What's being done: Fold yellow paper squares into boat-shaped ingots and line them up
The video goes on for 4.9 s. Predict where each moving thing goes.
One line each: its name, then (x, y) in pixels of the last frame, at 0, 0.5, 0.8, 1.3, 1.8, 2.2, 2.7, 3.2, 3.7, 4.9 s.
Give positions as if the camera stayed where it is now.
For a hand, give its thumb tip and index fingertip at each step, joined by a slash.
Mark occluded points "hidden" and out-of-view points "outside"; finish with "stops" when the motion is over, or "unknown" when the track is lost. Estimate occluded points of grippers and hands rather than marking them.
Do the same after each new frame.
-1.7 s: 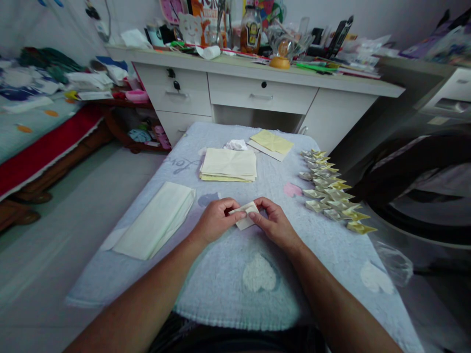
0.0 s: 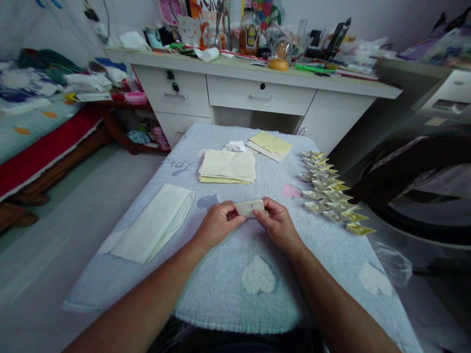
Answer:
folded pale yellow paper: (249, 208) (247, 218) (249, 221) (248, 225) (246, 225) (246, 224) stops
left hand: (245, 219)/(245, 213) (233, 219)/(241, 220) (235, 224)/(244, 222) (235, 229)/(244, 226) (240, 236)/(246, 228) (241, 231)/(246, 227) (244, 225)/(245, 226) (240, 225)/(242, 228) (238, 221)/(237, 223) (238, 217)/(236, 219)
right hand: (254, 211)/(255, 214) (260, 222)/(252, 220) (263, 223)/(254, 222) (254, 238)/(250, 224) (253, 236)/(251, 226) (253, 234)/(250, 227) (252, 225)/(251, 224) (257, 226)/(253, 224) (256, 221)/(255, 223) (255, 215)/(257, 220)

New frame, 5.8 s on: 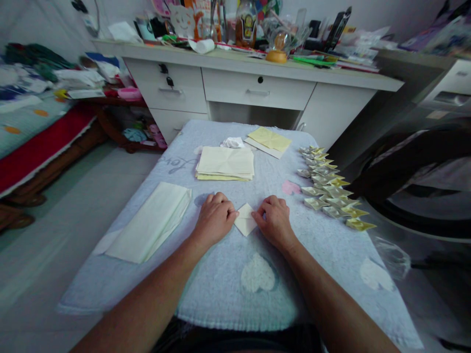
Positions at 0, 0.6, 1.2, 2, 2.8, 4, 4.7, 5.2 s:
folded pale yellow paper: (246, 220) (246, 219) (245, 219) (246, 219) (245, 218) (248, 203) (245, 212) (244, 210)
left hand: (237, 213)/(233, 216) (236, 212)/(234, 214) (237, 213)/(247, 208) (236, 214)/(247, 208) (231, 214)/(242, 201) (245, 209)/(241, 204) (236, 218)/(242, 218) (237, 217)/(238, 220)
right hand: (254, 212)/(259, 218) (254, 212)/(258, 217) (252, 212)/(258, 214) (255, 215)/(264, 202) (247, 215)/(252, 200) (246, 211)/(249, 210) (258, 218)/(250, 215) (257, 215)/(252, 216)

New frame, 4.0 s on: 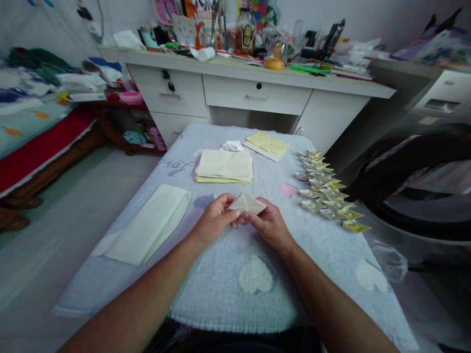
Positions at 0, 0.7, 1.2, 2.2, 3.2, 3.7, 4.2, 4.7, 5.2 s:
folded pale yellow paper: (247, 205) (244, 214) (243, 212) (241, 211) (244, 210) (244, 210) (241, 209) stops
left hand: (243, 211)/(239, 206) (234, 220)/(240, 220) (236, 219)/(237, 222) (233, 213)/(230, 216) (239, 222)/(246, 220) (241, 217)/(247, 217) (241, 214)/(242, 215) (236, 214)/(233, 212) (230, 213)/(229, 213)
right hand: (245, 213)/(248, 212) (256, 221)/(248, 217) (255, 217)/(250, 218) (251, 211)/(254, 214) (255, 210)/(259, 214) (249, 212)/(251, 212) (245, 213)/(249, 212) stops

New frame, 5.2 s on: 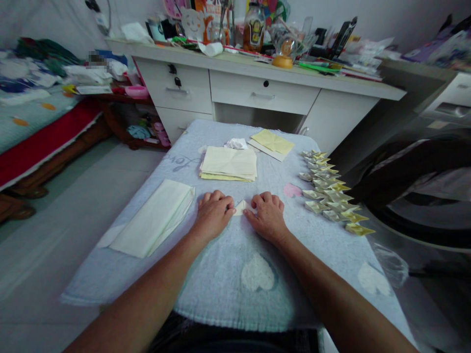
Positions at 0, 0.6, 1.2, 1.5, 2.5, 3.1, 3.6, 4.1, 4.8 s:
left hand: (234, 210)/(232, 211) (239, 215)/(232, 210) (238, 212)/(231, 210) (238, 213)/(232, 209) (242, 217)/(248, 206) (244, 209)/(243, 196) (244, 208)/(242, 209) (247, 212)/(241, 214) (244, 209)/(240, 203)

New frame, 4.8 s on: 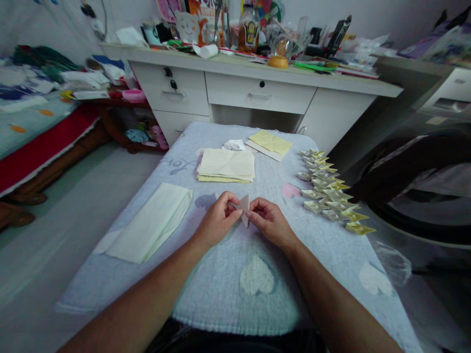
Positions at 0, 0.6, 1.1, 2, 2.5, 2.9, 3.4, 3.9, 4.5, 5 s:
left hand: (242, 210)/(238, 205) (250, 223)/(242, 210) (248, 223)/(242, 209) (248, 221)/(242, 207) (247, 220)/(243, 206) (246, 215)/(242, 205) (243, 208)/(239, 201) (248, 219)/(241, 202) (251, 221)/(243, 225) (250, 225)/(242, 226)
right hand: (244, 214)/(249, 215) (244, 216)/(249, 216) (245, 215)/(250, 216) (246, 213)/(252, 216) (247, 212)/(253, 211) (252, 212)/(247, 206) (254, 216)/(245, 210) (247, 209)/(249, 214) stops

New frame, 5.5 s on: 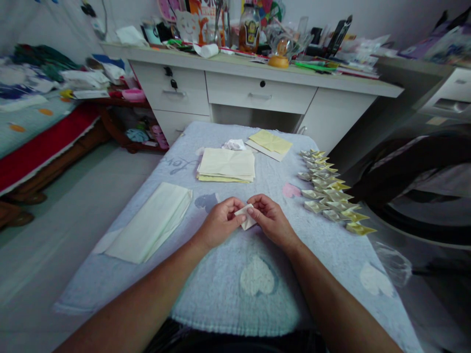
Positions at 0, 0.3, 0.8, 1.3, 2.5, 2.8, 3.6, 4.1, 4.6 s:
left hand: (248, 216)/(245, 213) (243, 213)/(244, 209) (235, 220)/(247, 214) (241, 221)/(247, 215) (241, 215)/(239, 217) stops
right hand: (248, 209)/(250, 208) (251, 213)/(252, 213) (256, 222)/(249, 213) (250, 224)/(249, 214) (252, 214)/(253, 217) (253, 214)/(253, 217) (253, 212)/(253, 216) (247, 217)/(246, 215) (247, 216)/(247, 216)

